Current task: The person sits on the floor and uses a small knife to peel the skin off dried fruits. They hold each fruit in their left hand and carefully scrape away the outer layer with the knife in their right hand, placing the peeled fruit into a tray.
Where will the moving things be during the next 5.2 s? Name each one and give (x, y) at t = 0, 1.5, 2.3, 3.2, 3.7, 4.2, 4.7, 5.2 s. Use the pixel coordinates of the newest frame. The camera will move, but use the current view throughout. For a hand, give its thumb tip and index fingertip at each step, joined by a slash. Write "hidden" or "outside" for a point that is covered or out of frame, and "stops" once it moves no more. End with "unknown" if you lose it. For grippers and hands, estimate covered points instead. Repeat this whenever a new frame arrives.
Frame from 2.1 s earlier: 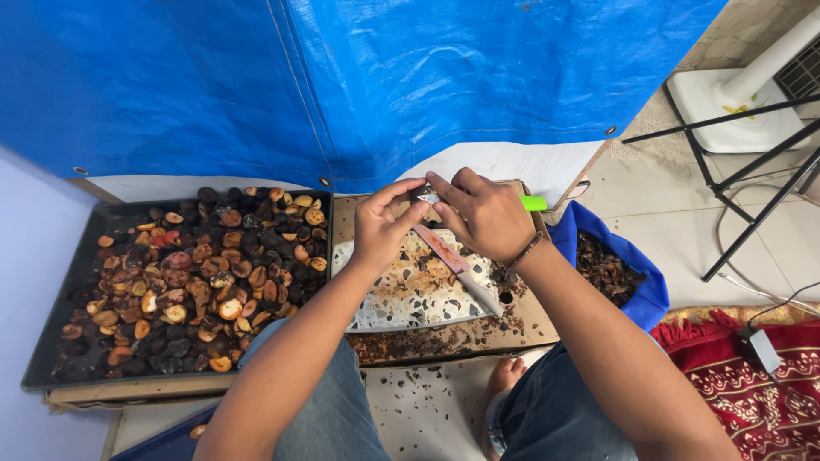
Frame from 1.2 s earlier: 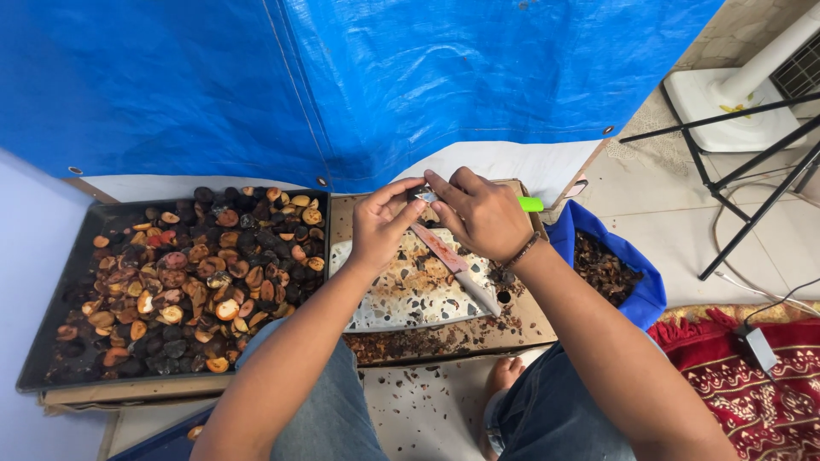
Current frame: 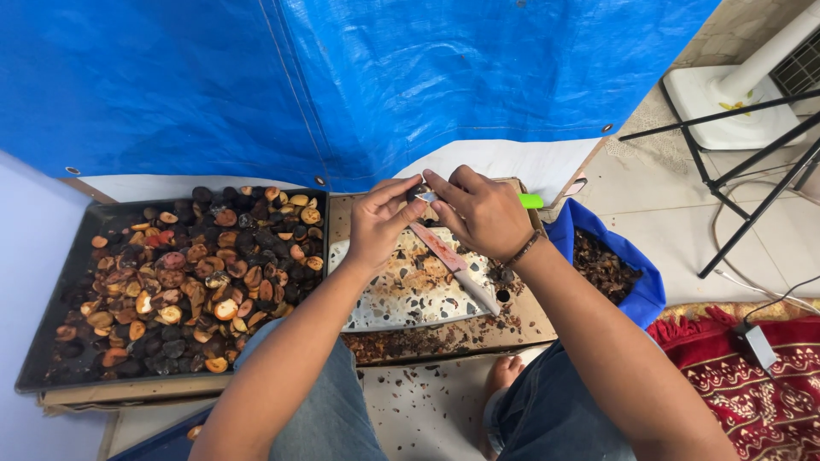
right hand: (436, 205)/(423, 177) (433, 206)/(422, 179) (433, 205)/(422, 177) (430, 200)/(427, 178) (432, 196)/(430, 191) (437, 193)/(439, 194) stops

